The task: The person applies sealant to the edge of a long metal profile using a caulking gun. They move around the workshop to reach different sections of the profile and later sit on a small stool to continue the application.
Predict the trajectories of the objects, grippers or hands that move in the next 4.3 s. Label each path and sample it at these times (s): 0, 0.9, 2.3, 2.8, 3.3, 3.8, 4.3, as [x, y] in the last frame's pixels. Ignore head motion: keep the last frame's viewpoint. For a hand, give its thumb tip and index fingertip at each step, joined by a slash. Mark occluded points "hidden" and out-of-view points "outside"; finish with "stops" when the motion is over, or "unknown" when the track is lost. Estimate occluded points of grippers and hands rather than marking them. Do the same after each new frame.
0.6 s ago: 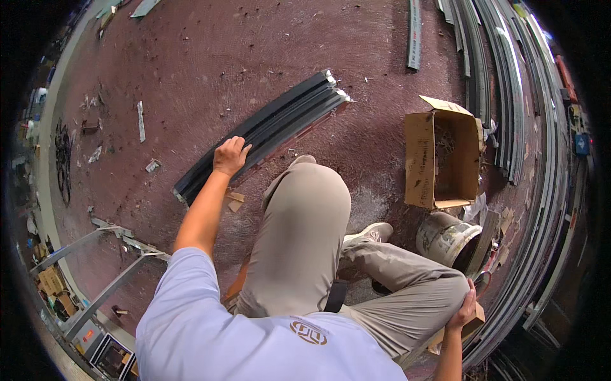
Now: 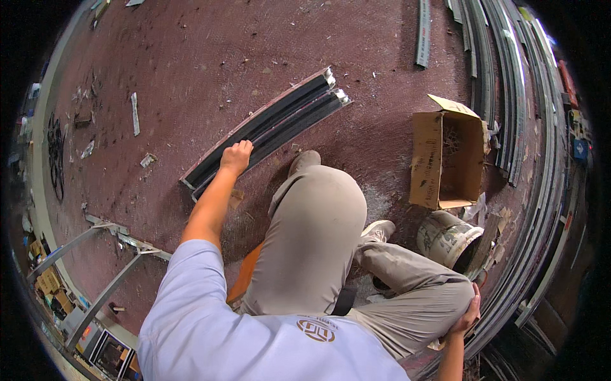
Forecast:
long black metal profile: [256, 124] [394, 103] [377, 69] [387, 72] [366, 58] [351, 45] [382, 72]
large open cardboard box: [447, 157] [447, 157] [439, 153] [428, 155] [430, 159] stops
left hand: [252, 146]/[247, 145] [395, 65]/[403, 52] outside/[352, 2] outside/[363, 3] outside/[337, 1] outside [392, 6]/[384, 11]
right hand: [478, 297]/[473, 284] [485, 174]/[518, 140] [418, 165]/[420, 161] [434, 203]/[432, 198] [404, 292]/[402, 290] [366, 264]/[368, 261] [376, 272]/[376, 271]

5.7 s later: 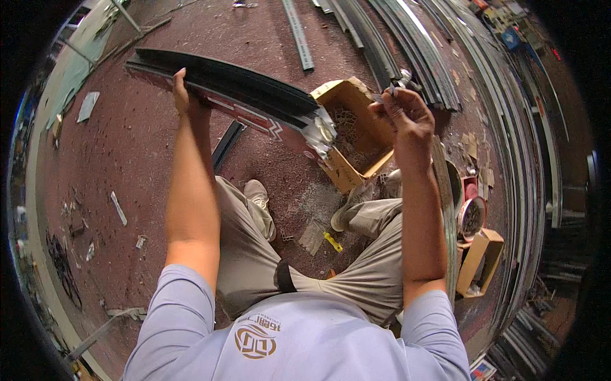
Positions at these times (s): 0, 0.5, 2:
long black metal profile: [234, 92] [240, 98] [258, 105]
small metal screw: [391, 90] [322, 110] [324, 108]
left hand: [181, 70]/[195, 67] [190, 64]/[198, 63] [199, 64]/[206, 66]
right hand: [384, 100]/[383, 93] [331, 115]/[336, 116] [335, 113]/[336, 106]

